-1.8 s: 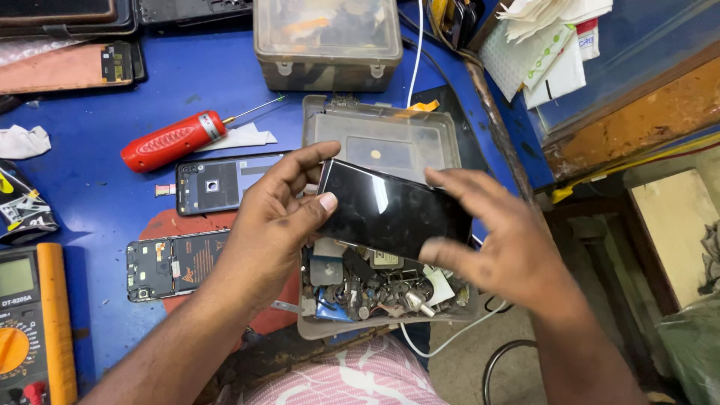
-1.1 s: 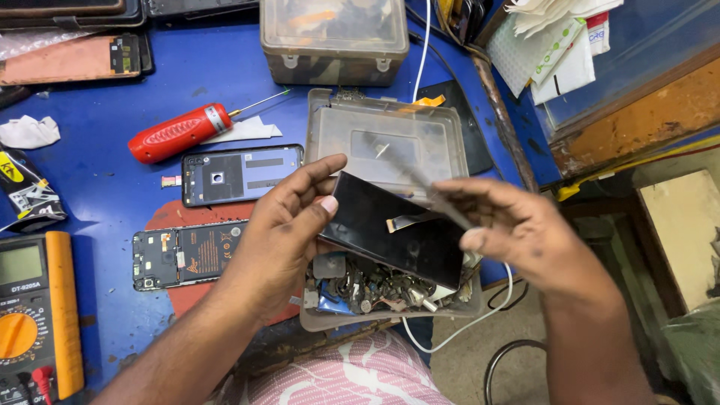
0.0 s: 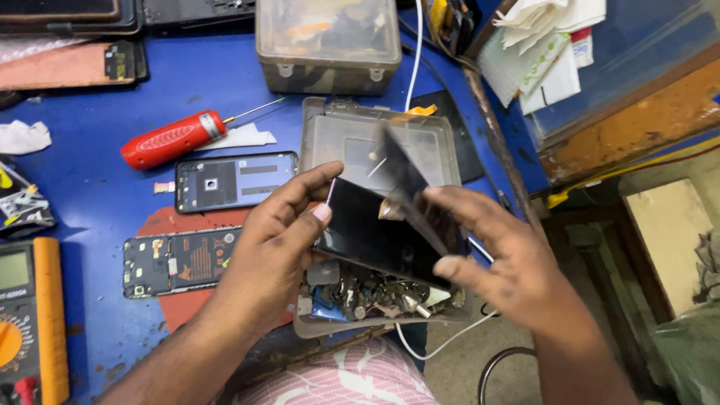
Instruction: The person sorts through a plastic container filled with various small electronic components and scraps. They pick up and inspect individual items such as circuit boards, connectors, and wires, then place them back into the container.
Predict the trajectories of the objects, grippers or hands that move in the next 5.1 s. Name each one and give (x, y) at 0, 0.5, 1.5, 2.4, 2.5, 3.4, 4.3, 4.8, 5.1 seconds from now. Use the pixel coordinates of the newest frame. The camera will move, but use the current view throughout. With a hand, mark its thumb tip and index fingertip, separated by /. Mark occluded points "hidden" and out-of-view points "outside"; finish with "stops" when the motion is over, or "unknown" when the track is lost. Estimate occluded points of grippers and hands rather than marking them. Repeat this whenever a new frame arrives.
phone display with silver frame: (419, 197) (418, 224) (489, 198) (482, 201) stops
translucent hinged parts container: (380, 231) (380, 231) (380, 231) (380, 231) (380, 231) (380, 231) (380, 231) (380, 231) (372, 216)
grey battery pack with red dot: hidden hidden (406, 242) (385, 241) (383, 241) (389, 236) (384, 230) stops
left hand: (327, 209)/(341, 169) (342, 209)/(366, 157) (234, 269)/(235, 257) (418, 295)/(457, 268) (390, 299)/(424, 277) (387, 296)/(423, 247) (396, 321)/(416, 314) (319, 303)/(356, 275) (297, 278)/(323, 259)
right hand: (438, 268)/(433, 197) (441, 297)/(433, 219) (473, 239)/(505, 210) (508, 240)/(527, 217) (505, 239)/(523, 218) (504, 238)/(517, 222) (499, 235)/(514, 220) (502, 251)/(509, 240) (449, 330)/(451, 304)

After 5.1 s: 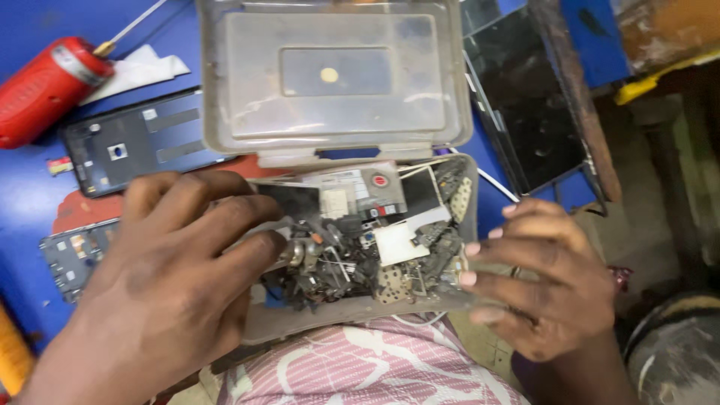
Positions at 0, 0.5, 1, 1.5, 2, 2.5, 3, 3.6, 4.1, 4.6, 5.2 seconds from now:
translucent hinged parts container: (340, 166) (343, 168) (344, 165) (341, 166) (334, 159) (328, 159) (328, 162) (330, 165) (317, 167) stops
grey battery pack with red dot: (358, 187) (358, 187) (358, 187) (358, 187) (365, 173) (340, 177) (318, 180) (271, 204) hidden hidden hidden
left hand: (244, 273)/(273, 245) (246, 275)/(251, 261) (219, 281)/(236, 236) (298, 329)/(326, 291) (408, 263)/(452, 207) (335, 278)/(330, 276) (352, 279)/(359, 261) (314, 305)/(327, 282) (335, 319)/(309, 295) (321, 321)/(309, 295) (312, 319)/(298, 300)
right hand: (467, 318)/(470, 276) (449, 333)/(447, 287) (446, 328)/(462, 296) (444, 327)/(466, 298) (446, 310)/(467, 284) (451, 322)/(470, 286) (450, 318)/(474, 282) (451, 320)/(475, 284) (399, 237)/(368, 201) (426, 283)/(407, 249) (378, 271)/(364, 239)

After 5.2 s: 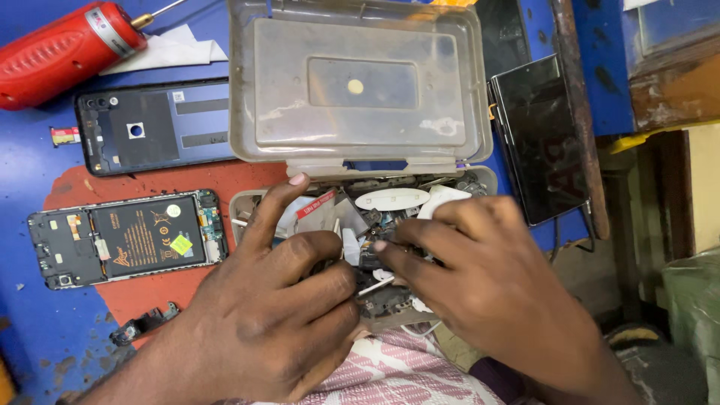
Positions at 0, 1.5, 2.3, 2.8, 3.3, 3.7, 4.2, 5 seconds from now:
white oval plastic piece: (391, 199) (391, 199) (371, 266) (363, 278) stops
white panel with orange strip: (443, 200) hidden (435, 208) (427, 232) (393, 250) stops
right hand: (408, 287)/(397, 255) (385, 275)/(377, 234) (422, 278)/(387, 243) (460, 223)/(449, 205) (478, 221)/(462, 206) (483, 220)/(457, 212) (457, 230)/(428, 215) (485, 274)/(529, 284)

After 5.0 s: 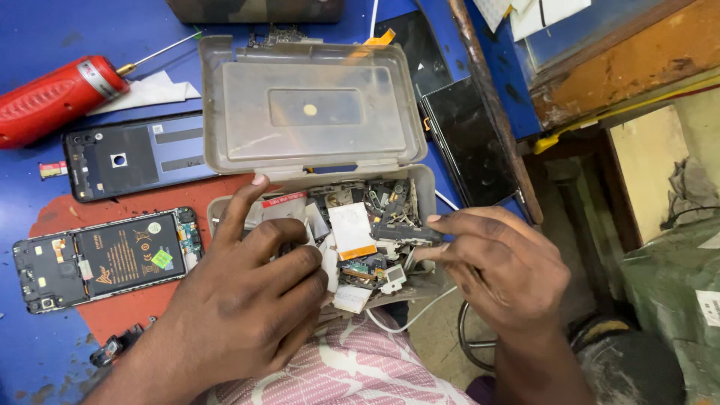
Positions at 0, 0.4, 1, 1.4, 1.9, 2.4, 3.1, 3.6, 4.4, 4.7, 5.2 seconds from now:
grey battery pack with red dot: hidden hidden hidden (366, 206) (330, 196) (324, 193) (321, 195) (319, 196) (330, 195) stops
dark grey speaker module: (405, 234) (407, 226) (343, 220) hidden hidden hidden hidden hidden hidden hidden hidden
left hand: (317, 302)/(313, 288) (316, 302)/(318, 287) (323, 302)/(325, 283) (418, 298)/(435, 261) (363, 286)/(369, 263) (351, 280)/(342, 267) (371, 280)/(367, 273) (345, 283)/(334, 272) (345, 279)/(330, 265) (341, 280)/(321, 270) (340, 279)/(329, 265)
right hand: (425, 241)/(453, 237) (415, 241)/(447, 229) (464, 197)/(467, 195) (461, 292)/(452, 276) (455, 306)/(445, 275) (454, 302)/(449, 275) (451, 301)/(451, 273) (448, 300)/(447, 273) (418, 234)/(406, 205) (407, 239)/(394, 213) (391, 239)/(378, 211)

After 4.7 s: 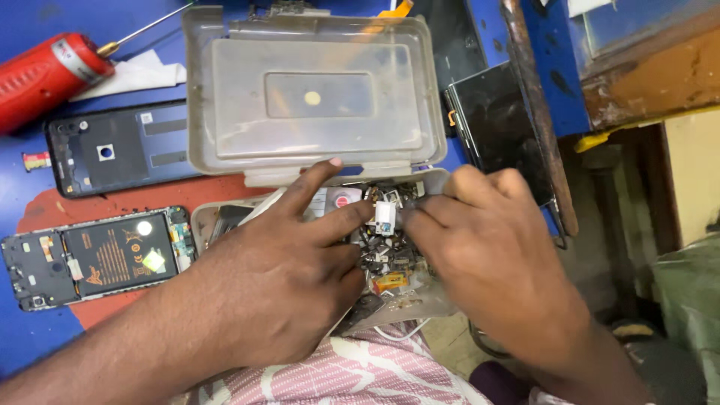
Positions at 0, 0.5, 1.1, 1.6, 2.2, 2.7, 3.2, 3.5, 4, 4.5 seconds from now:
grey battery pack with red dot: (334, 202) (332, 201) (330, 196) (328, 198) (327, 198) (327, 198) (322, 199) (325, 198) (323, 200) (304, 215)
left hand: (346, 298)/(324, 283) (344, 297)/(333, 276) (341, 289)/(324, 276) (346, 288)/(328, 276) (337, 297)/(331, 278) (335, 298)/(325, 283) (329, 306)/(323, 284) (333, 305)/(324, 283) (327, 308)/(328, 282) (284, 363)/(320, 312)
right hand: (424, 252)/(411, 221) (405, 250)/(392, 218) (482, 225)/(483, 193) (477, 225)/(484, 198) (486, 237)/(494, 211) (394, 269)/(373, 264) (433, 241)/(406, 235) (398, 271)/(373, 259) (449, 249)/(419, 232) (446, 239)/(415, 217)

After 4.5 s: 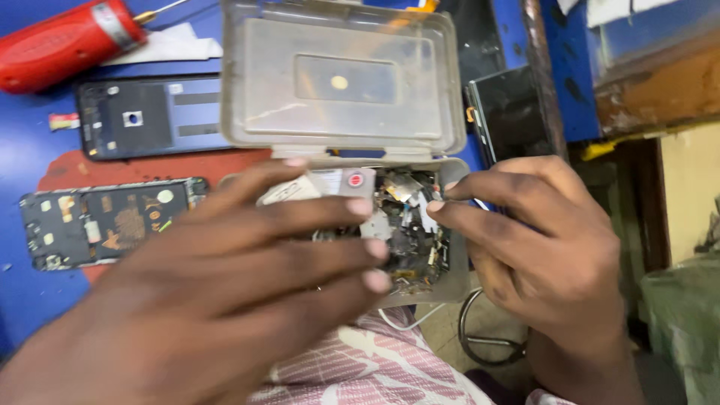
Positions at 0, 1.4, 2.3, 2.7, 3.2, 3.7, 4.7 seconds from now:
grey battery pack with red dot: (340, 185) (325, 198) (340, 179) (346, 174) (325, 179) (296, 196) (296, 196)
small LCD with orange flex cable: hidden (298, 205) (334, 196) (336, 199) (331, 201) (333, 196) (305, 210)
left hand: (313, 326)/(353, 276) (271, 354)/(173, 255) (271, 351)/(170, 247) (271, 349)/(162, 245) (273, 345)/(172, 242) (271, 347)/(175, 242) (270, 351)/(180, 245)
right hand: (464, 223)/(439, 198) (305, 315)/(290, 278) (345, 289)/(342, 268) (359, 284)/(356, 260) (353, 287)/(341, 264) (348, 276)/(311, 258) (305, 275)/(297, 249)

